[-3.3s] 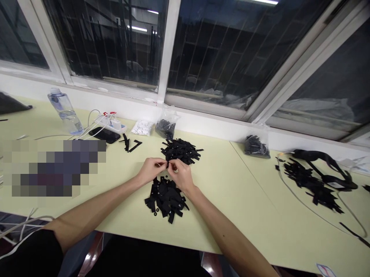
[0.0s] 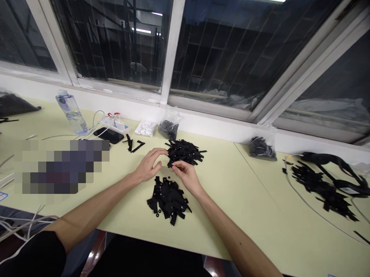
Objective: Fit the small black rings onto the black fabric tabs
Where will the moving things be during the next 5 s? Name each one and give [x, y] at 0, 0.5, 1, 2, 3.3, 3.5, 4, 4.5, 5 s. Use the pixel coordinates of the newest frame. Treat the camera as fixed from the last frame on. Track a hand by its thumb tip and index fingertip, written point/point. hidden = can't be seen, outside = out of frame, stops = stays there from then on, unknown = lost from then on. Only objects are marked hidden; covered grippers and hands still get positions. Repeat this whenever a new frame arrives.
black fabric tab: [170, 164] [172, 162] [164, 157] [163, 160] [171, 167] stops
left hand: [162, 162]/[169, 156] [167, 163]/[167, 164] [164, 158]/[164, 157] [163, 164]/[167, 158] [174, 172]/[178, 164] [173, 172]/[178, 164] [173, 172]/[178, 164] [173, 171]/[178, 162] [171, 167]/[173, 166]

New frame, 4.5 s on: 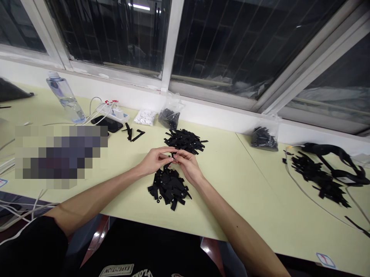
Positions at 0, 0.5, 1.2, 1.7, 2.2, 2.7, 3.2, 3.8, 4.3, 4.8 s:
black fabric tab: [173, 155] [172, 158] [175, 160] [175, 162] [178, 155] [181, 154] [175, 160] stops
left hand: [174, 159]/[179, 151] [172, 155]/[174, 155] [172, 158]/[177, 156] [172, 159]/[175, 158] [172, 153]/[176, 152] [170, 157]/[170, 158] [167, 149]/[167, 151] [173, 156]/[174, 158] [173, 158]/[175, 156] [173, 159]/[176, 157]
right hand: [175, 156]/[175, 155] [177, 157]/[174, 154] [180, 161]/[176, 160] [180, 162]/[177, 162] [185, 155]/[179, 154] [184, 153]/[182, 150] [181, 159]/[175, 158] [179, 160]/[173, 160] [180, 159]/[175, 158] [180, 158]/[175, 157]

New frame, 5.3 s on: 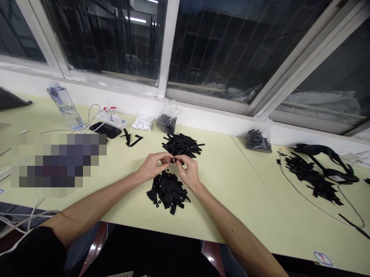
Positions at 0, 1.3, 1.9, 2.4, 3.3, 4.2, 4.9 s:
black fabric tab: [173, 161] [164, 166] [164, 168] [161, 169] [169, 159] stops
left hand: [171, 164]/[174, 159] [168, 164]/[170, 164] [166, 171]/[169, 172] [166, 172]/[165, 174] [170, 162]/[172, 159] stops
right hand: [178, 161]/[173, 160] [169, 168]/[166, 168] [170, 168]/[168, 170] [170, 170]/[169, 172] [173, 160]/[171, 161] [172, 161]/[168, 159] [173, 163]/[169, 162]

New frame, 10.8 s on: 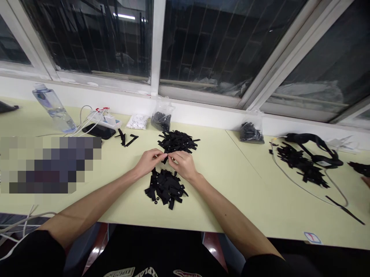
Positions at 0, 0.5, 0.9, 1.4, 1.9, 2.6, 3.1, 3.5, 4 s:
black fabric tab: [165, 158] [167, 156] [158, 158] [158, 162] [159, 160] [160, 155] [164, 155] stops
left hand: [167, 155]/[167, 159] [166, 155]/[166, 157] [161, 155]/[161, 155] [162, 156]/[158, 160] [162, 163]/[158, 161] [164, 157]/[162, 155] [166, 159]/[168, 152] stops

